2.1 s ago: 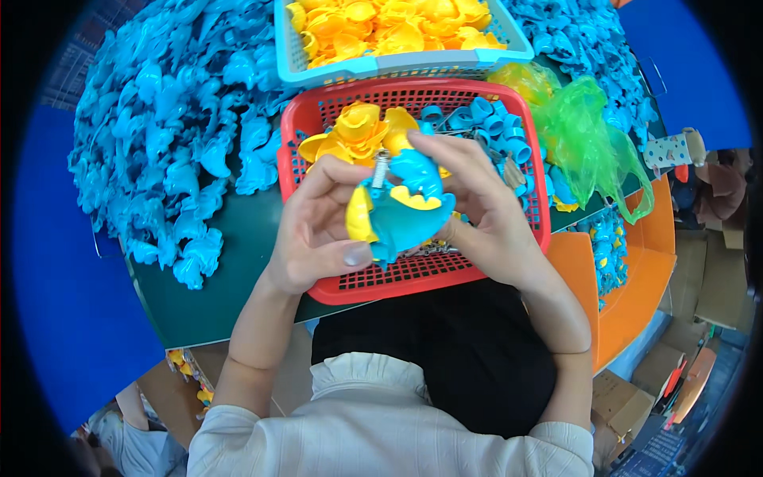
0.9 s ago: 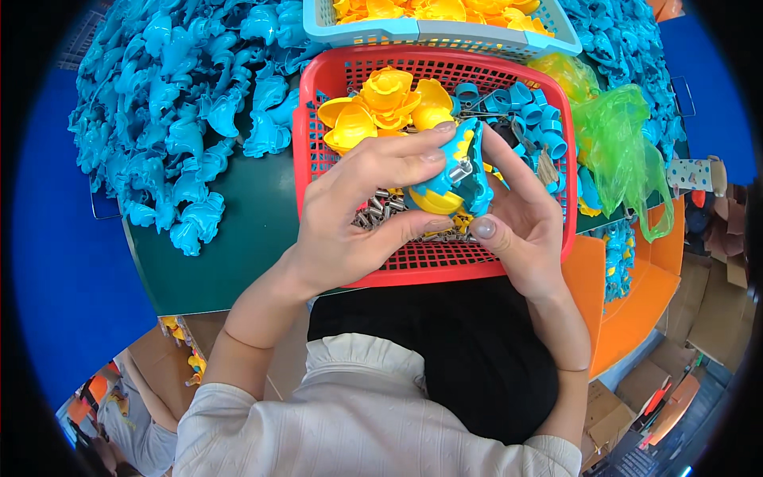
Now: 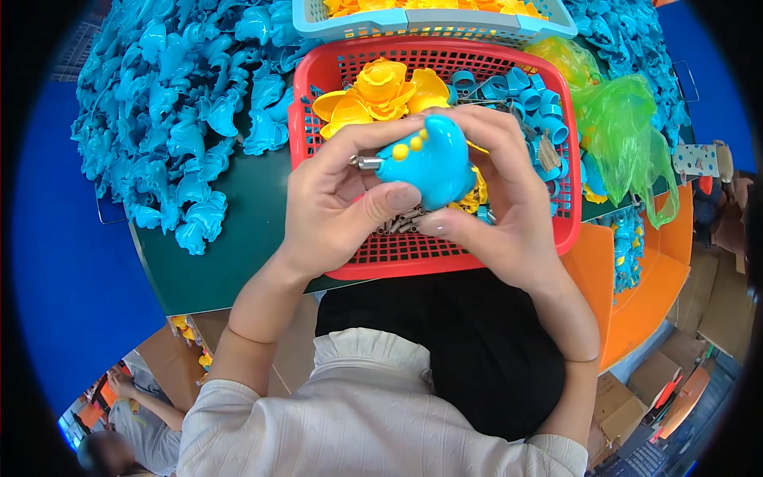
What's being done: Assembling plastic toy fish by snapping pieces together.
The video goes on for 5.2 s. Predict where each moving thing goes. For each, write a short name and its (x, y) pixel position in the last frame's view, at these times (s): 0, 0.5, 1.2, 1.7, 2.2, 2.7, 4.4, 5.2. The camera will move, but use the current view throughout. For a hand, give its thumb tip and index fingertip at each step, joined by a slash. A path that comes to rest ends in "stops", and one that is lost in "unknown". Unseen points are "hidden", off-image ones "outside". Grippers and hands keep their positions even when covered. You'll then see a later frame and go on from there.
blue toy body with yellow belly: (427, 162) (428, 179) (385, 146) (374, 133) (372, 133) (369, 132) (384, 145) (389, 150)
blue toy shell half: (446, 149) (428, 158) hidden hidden hidden hidden hidden hidden
left hand: (413, 212)/(415, 125) (424, 227)/(417, 137) (375, 143)/(386, 113) (330, 93)/(364, 97) unknown
right hand: (429, 212)/(455, 117) (460, 229)/(476, 151) (480, 180)/(479, 125) (446, 177)/(447, 164) (444, 183)/(446, 168) (432, 211)/(428, 202) (521, 143)/(525, 132) (580, 112)/(575, 93)

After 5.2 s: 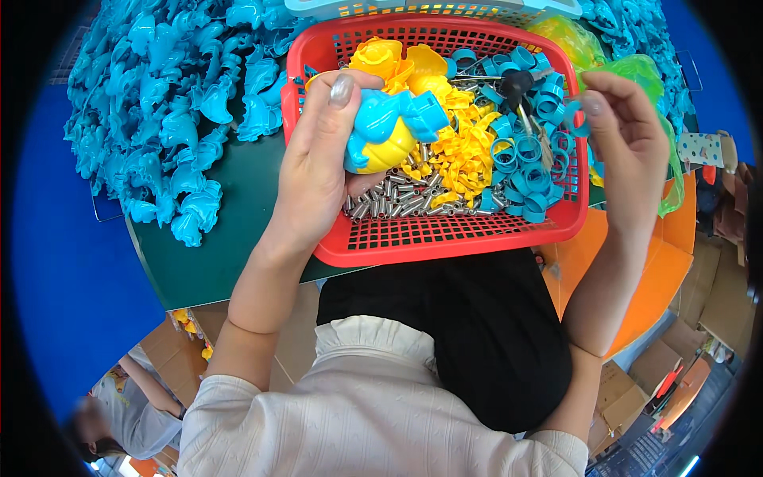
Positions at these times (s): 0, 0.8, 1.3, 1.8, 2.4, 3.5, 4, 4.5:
blue toy body with yellow belly: (389, 130) (400, 140) (374, 118) (707, 196) hidden hidden hidden hidden
blue plastic ring: (576, 118) (449, 123) (410, 98) hidden hidden hidden hidden hidden
blue toy shell half: (259, 120) (259, 120) (259, 120) (267, 116) (274, 114) (398, 128) (406, 137) (390, 138)
small metal spring: hidden hidden hidden hidden hidden (441, 160) (452, 145) (451, 144)
left hand: (341, 79)/(376, 87) (362, 90)/(384, 97) (337, 77)/(381, 88) (275, 76)/(303, 54) (262, 127)/(268, 106) (380, 113)/(365, 68) (394, 116)/(399, 84) (412, 129)/(395, 109)
right hand: (589, 93)/(583, 73) (460, 148)/(452, 103) (419, 164)/(428, 71) (708, 219)/(707, 196) (708, 180)/(703, 150) (452, 156)/(458, 147) (461, 156)/(460, 129) (458, 148)/(461, 131)

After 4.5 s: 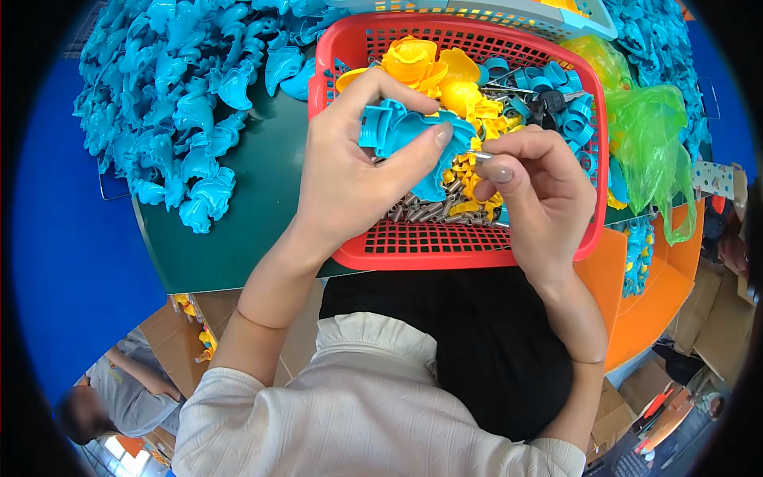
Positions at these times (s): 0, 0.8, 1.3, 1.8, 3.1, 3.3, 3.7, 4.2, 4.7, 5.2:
blue toy shell half: (417, 141) (418, 152) (426, 147) (404, 85) (434, 123) (445, 137) (443, 143) (440, 139) (440, 136) (457, 140)
small metal spring: (483, 156) (475, 153) (462, 101) (444, 45) (505, 120) (511, 137) hidden hidden hidden (509, 98)
yellow belly piece: hidden hidden hidden hidden (537, 124) (540, 92) (467, 110) (455, 111) (459, 106) (459, 115)
left hand: (445, 137)/(429, 114) (458, 156)/(449, 126) (460, 173)/(453, 119) (406, 87)/(400, 39) (434, 147)/(429, 68) (459, 186)/(455, 91) (455, 181)/(445, 98) (455, 162)/(450, 106) (452, 157)/(447, 111) (471, 186)/(448, 95)
right hand: (489, 161)/(494, 144) (485, 148)/(492, 154) (491, 141)/(498, 153) (495, 153)/(497, 143) (545, 95)/(532, 115) (566, 120)/(551, 108) (509, 112)/(512, 99) (492, 114)/(497, 113) (489, 120)/(495, 106) (499, 148)/(513, 100)

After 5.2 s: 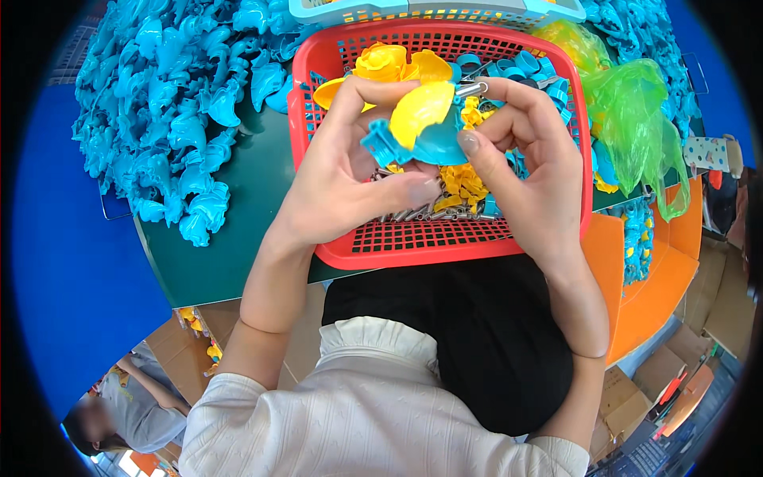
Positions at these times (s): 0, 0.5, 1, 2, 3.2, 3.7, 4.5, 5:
blue toy shell half: (427, 137) (396, 110) (369, 101) (373, 105) (437, 136) (428, 140) (417, 146) (407, 135)
small metal spring: (471, 89) (378, 55) (345, 46) (348, 53) (419, 89) (409, 85) (401, 88) (387, 80)
yellow belly piece: (421, 112) (352, 95) (326, 96) (328, 93) (402, 136) (394, 130) (374, 128) (363, 119)
yellow spiked fin strip: hidden hidden hidden hidden (449, 102) (437, 103) (438, 119) (424, 107)
left hand: (437, 177)/(411, 95) (379, 108)/(376, 68) (312, 85)/(348, 69) (321, 88)/(350, 73) (434, 176)/(406, 100) (424, 168)/(400, 105) (385, 162)/(390, 102) (375, 144)/(378, 96)
right hand: (469, 140)/(479, 92) (545, 102)/(544, 83) (481, 121)/(484, 112) outside (484, 115)/(486, 87) (466, 124)/(466, 112) (498, 115)/(480, 95) (612, 43)/(617, 29)

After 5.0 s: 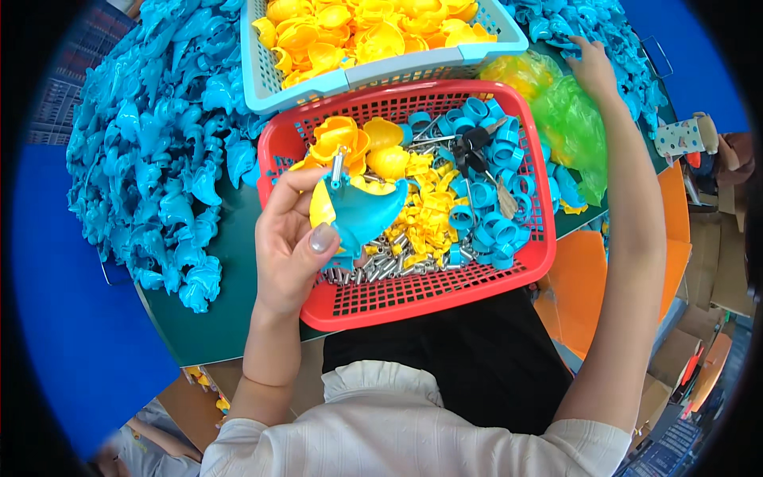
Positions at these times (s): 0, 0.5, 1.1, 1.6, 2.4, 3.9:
blue toy shell half: (361, 215) (368, 215) (376, 214) (381, 257) (385, 284) (352, 194)
small metal spring: (337, 166) (345, 169) (355, 167) (366, 200) (386, 229) (321, 171)
yellow belly piece: (321, 206) (329, 208) (340, 205) (335, 241) (347, 261) (329, 210)
yellow spiked fin strip: (373, 186) (379, 188) (388, 187) (399, 236) (407, 266) hidden
blue toy shell half: hidden hidden hidden (449, 181) (423, 242) (403, 206)
left hand: (330, 234)/(335, 177) (341, 235)/(340, 177) (355, 233)/(349, 177) (329, 272)/(361, 181) (357, 298)/(381, 215) (320, 203)/(298, 155)
right hand: (569, 55)/(572, 38) (571, 65)/(566, 52) (569, 50)/(582, 47) (481, 185)/(472, 120) (445, 256)/(426, 222) (393, 251)/(407, 162)

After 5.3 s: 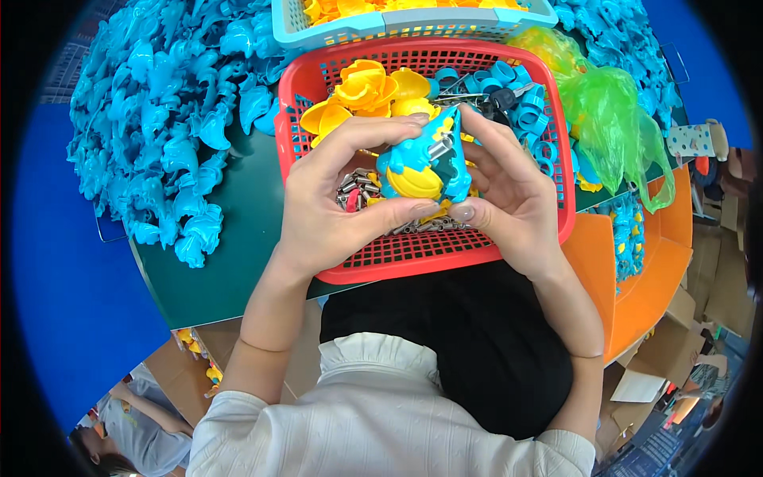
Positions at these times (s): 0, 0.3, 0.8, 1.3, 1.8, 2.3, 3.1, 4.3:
blue toy shell half: (414, 161) (423, 166) (418, 162) (427, 172) (422, 170) (412, 158) (444, 151) (477, 176)
small metal spring: (440, 148) (447, 153) (443, 151) (455, 169) (447, 162) hidden hidden hidden
yellow belly piece: (415, 182) (425, 188) (420, 185) (426, 196) (425, 195) (410, 184) hidden hidden
yellow spiked fin strip: (444, 128) (446, 132) (447, 130) (453, 139) (450, 136) (427, 130) hidden hidden
blue toy shell half: (458, 165) (460, 165) (460, 164) (466, 172) (463, 170) (446, 167) hidden (475, 159)
left hand: (428, 208)/(411, 127) (430, 211)/(426, 139) (425, 213)/(417, 134) (425, 219)/(424, 146) (424, 220)/(419, 141) (406, 197)/(402, 135) (269, 347)/(282, 329) (372, 399)/(376, 400)
right hand: (452, 212)/(462, 112) (452, 208)/(464, 109) (451, 213)/(466, 113) (459, 218)/(469, 116) (455, 218)/(471, 115) (431, 212)/(443, 113) (426, 192)/(439, 111) (473, 195)/(468, 118)

